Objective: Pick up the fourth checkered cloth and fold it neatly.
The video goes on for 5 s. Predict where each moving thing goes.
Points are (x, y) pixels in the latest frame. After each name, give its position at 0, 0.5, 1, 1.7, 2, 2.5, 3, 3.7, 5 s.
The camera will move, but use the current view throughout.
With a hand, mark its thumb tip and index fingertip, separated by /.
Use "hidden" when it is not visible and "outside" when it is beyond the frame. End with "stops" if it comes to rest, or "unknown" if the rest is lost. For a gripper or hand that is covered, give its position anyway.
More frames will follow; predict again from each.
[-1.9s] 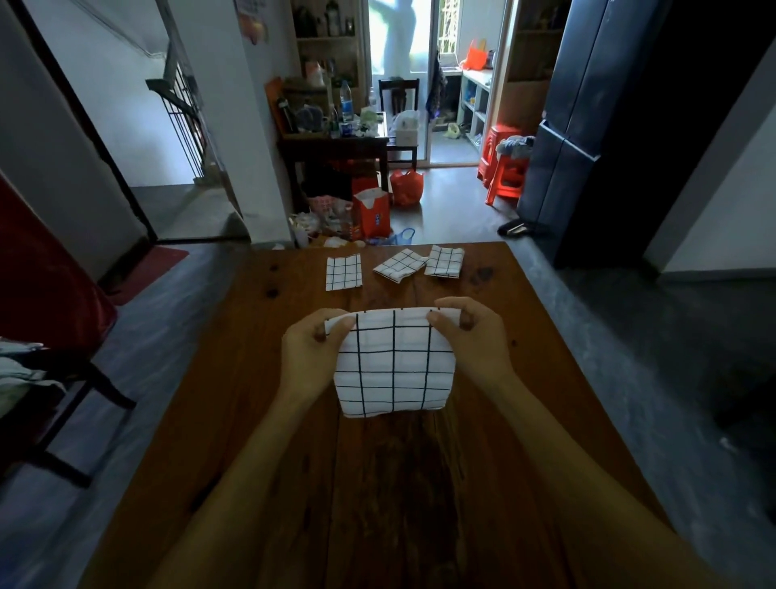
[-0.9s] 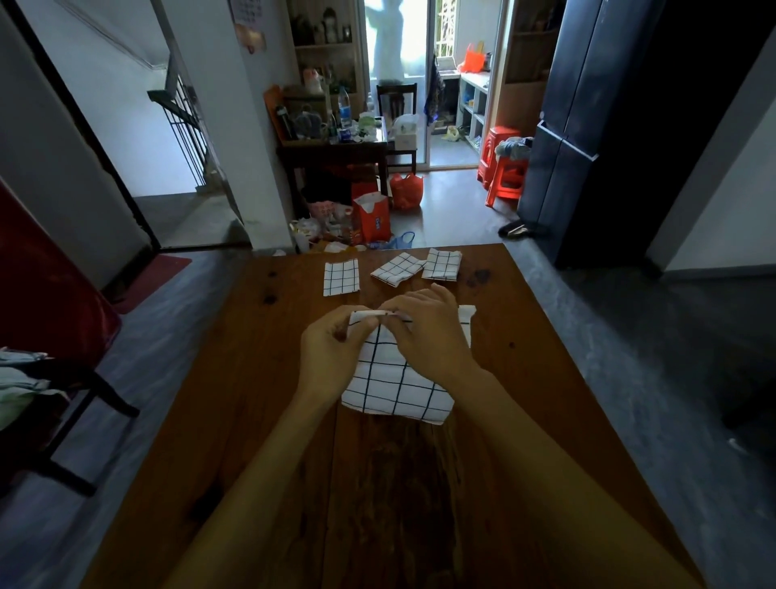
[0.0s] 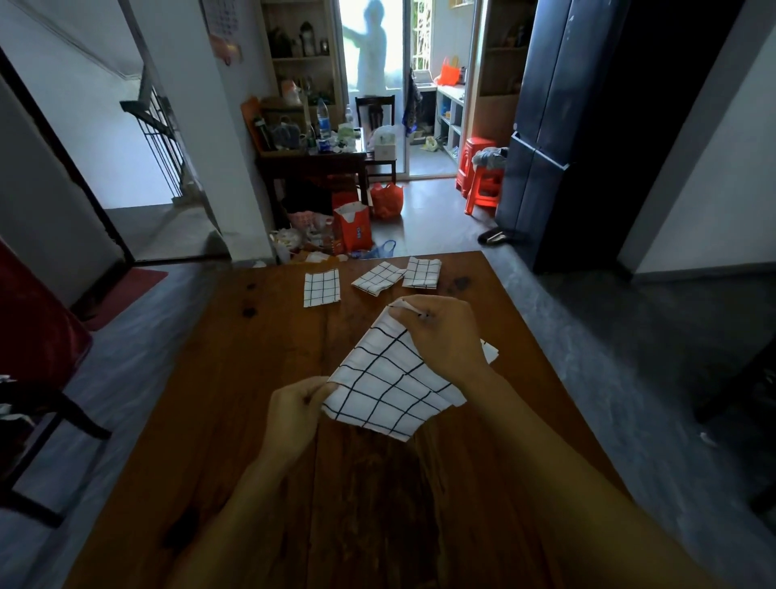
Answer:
white checkered cloth: (394, 374) (395, 378) (410, 369) (372, 404) (340, 387) (323, 370) (354, 389) (373, 376) (397, 393)
left hand: (333, 387)/(342, 378) (376, 343)/(380, 357) (329, 391)/(336, 391) (357, 376)/(343, 391) (324, 364)/(334, 364) (302, 353)/(330, 347) (337, 331)/(353, 325) (345, 315)/(353, 326) (368, 359)/(366, 350)
right hand: (393, 304)/(385, 305) (391, 317)/(382, 321) (423, 302)/(416, 302) (370, 335)/(363, 333) (343, 333)/(341, 329) (348, 336)/(345, 328) (371, 346)/(366, 349) (415, 362)/(413, 376) (424, 348)/(417, 347)

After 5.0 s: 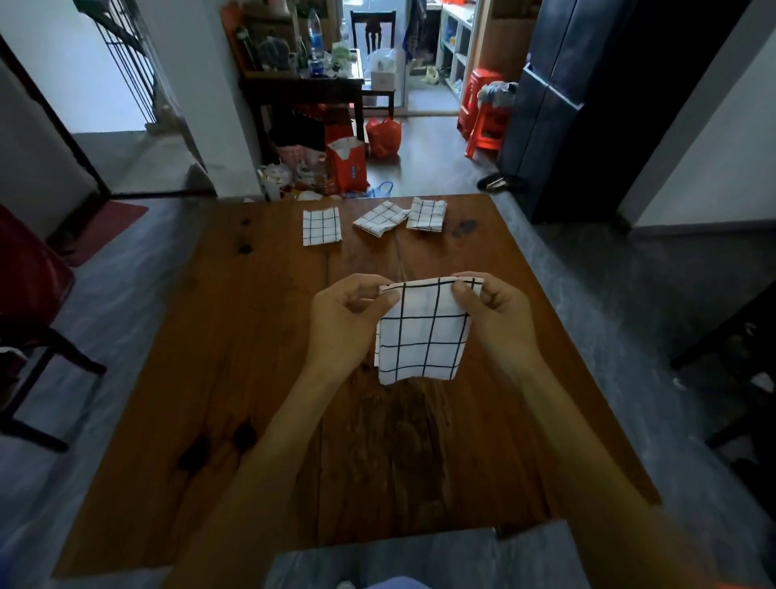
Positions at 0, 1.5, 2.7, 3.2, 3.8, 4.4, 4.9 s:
white checkered cloth: (424, 329) (417, 338) (359, 390) stops
left hand: (395, 294)/(394, 283) (364, 332)/(373, 332) (344, 389)/(330, 372) (371, 386)/(368, 357) (369, 382)/(368, 359) (370, 383)/(368, 359) (363, 364)/(363, 345)
right hand: (455, 283)/(446, 282) (452, 284)/(447, 280) (379, 386)/(383, 365) (372, 403)/(379, 380) (375, 431)/(384, 408) (371, 451)/(382, 430) (386, 410)/(391, 391)

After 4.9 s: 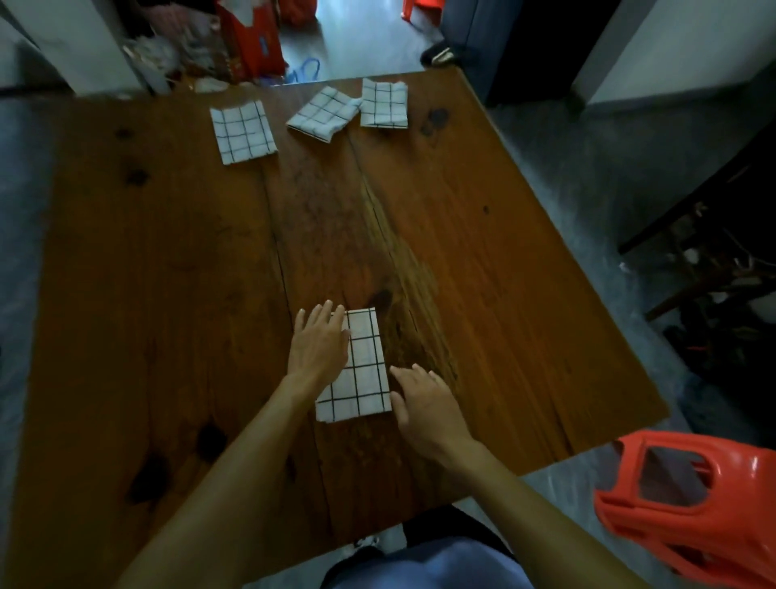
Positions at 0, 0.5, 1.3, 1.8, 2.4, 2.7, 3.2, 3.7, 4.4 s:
white checkered cloth: (350, 366) (358, 371) (328, 358) (112, 469) hidden hidden hidden hidden outside
left hand: (347, 326)/(341, 301) (348, 325)/(341, 306) (306, 329)/(297, 312) (29, 487)/(10, 478) unknown
right hand: (390, 386)/(390, 357) (372, 355)/(368, 333) (337, 330)/(334, 325) (133, 421)/(110, 405) unknown

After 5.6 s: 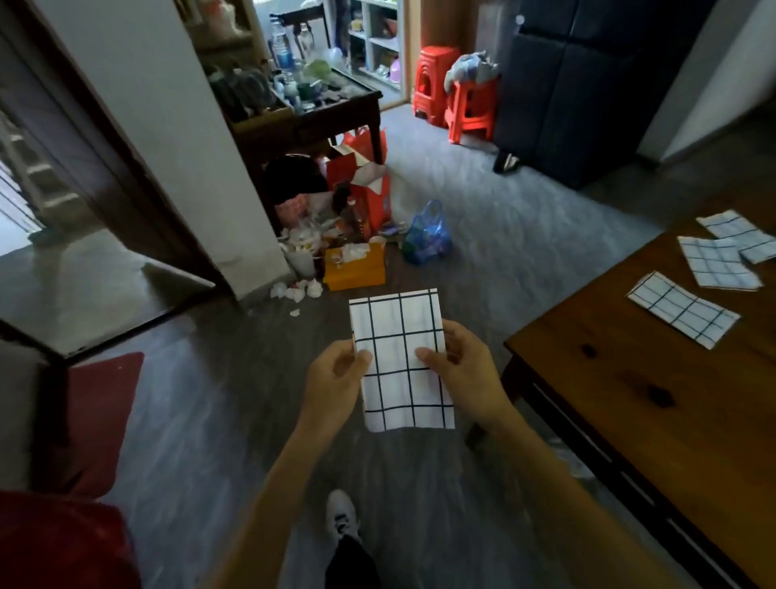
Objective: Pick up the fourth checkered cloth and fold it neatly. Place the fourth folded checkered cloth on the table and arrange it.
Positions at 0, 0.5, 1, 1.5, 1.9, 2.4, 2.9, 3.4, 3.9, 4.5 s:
white checkered cloth: (401, 359) (400, 240) (467, 192) (571, 193) (586, 227) (620, 312) (634, 344) stops
left hand: (366, 350)/(369, 348) (377, 221)/(381, 216) (452, 177)/(455, 171) (569, 183)/(574, 177) (603, 220)/(613, 215) (645, 304)/(656, 307) (661, 340)/(673, 350) (686, 303)/(710, 307) (692, 302)/(718, 306) (646, 331)/(660, 343)
right hand: (420, 346)/(424, 318) (416, 234)/(427, 225) (482, 190)/(492, 188) (582, 200)/(595, 200) (592, 246)/(603, 256) (619, 335)/(626, 355) (627, 363)/(637, 383) (661, 318)/(677, 332) (670, 310)/(685, 324) (638, 345)/(653, 370)

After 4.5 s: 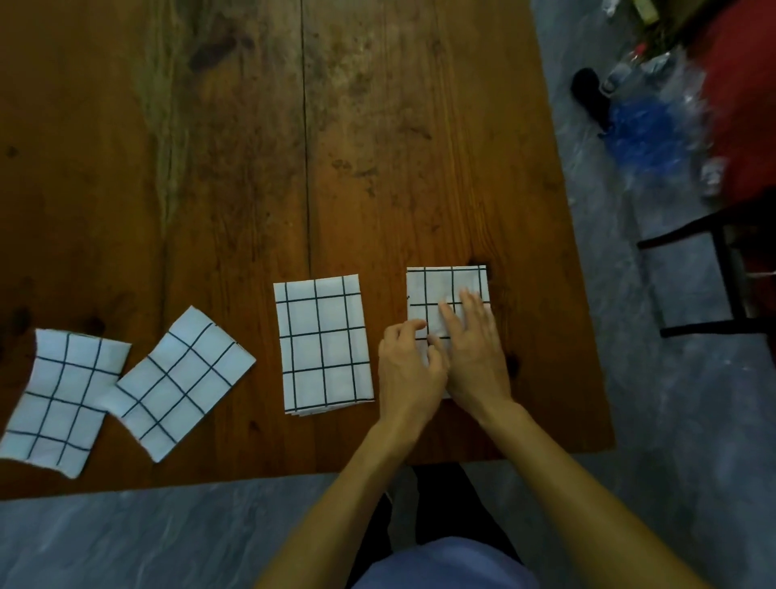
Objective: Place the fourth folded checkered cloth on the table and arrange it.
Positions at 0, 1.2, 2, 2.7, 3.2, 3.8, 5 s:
white checkered cloth: (323, 344) (323, 344) (323, 344) (319, 343) (311, 341) (297, 345) (297, 345)
white checkered cloth: (177, 384) (188, 380) (182, 360) stops
white checkered cloth: (64, 400) (64, 400) (64, 400) (64, 400) (64, 400) (65, 398) (49, 379)
left hand: (435, 337)/(424, 315) (167, 379)/(156, 347) (160, 362)/(140, 338) (293, 342)/(291, 309) (274, 340)/(271, 307) (35, 424)/(37, 378) (42, 443)/(42, 390)
right hand: (433, 333)/(446, 297) (179, 412)/(205, 372) (173, 374)/(182, 323) (298, 364)/(319, 312) (285, 350)/(304, 307) (72, 420)/(71, 377) (51, 392)/(73, 347)

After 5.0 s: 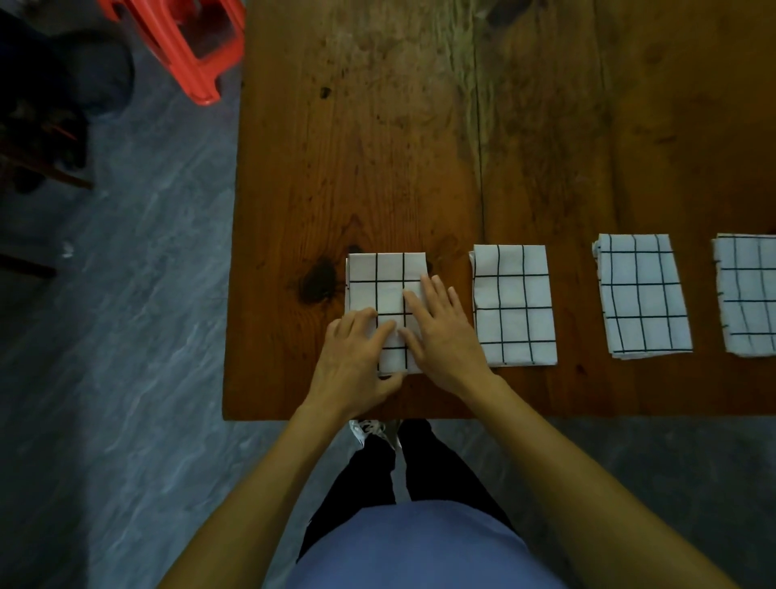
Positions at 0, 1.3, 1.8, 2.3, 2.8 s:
left hand: (402, 369)/(390, 321) (404, 297)/(404, 258) (402, 297)/(402, 258) stops
right hand: (400, 324)/(406, 284) (419, 342)/(427, 309) (406, 352)/(416, 315) (394, 367)/(410, 319) (386, 362)/(402, 316)

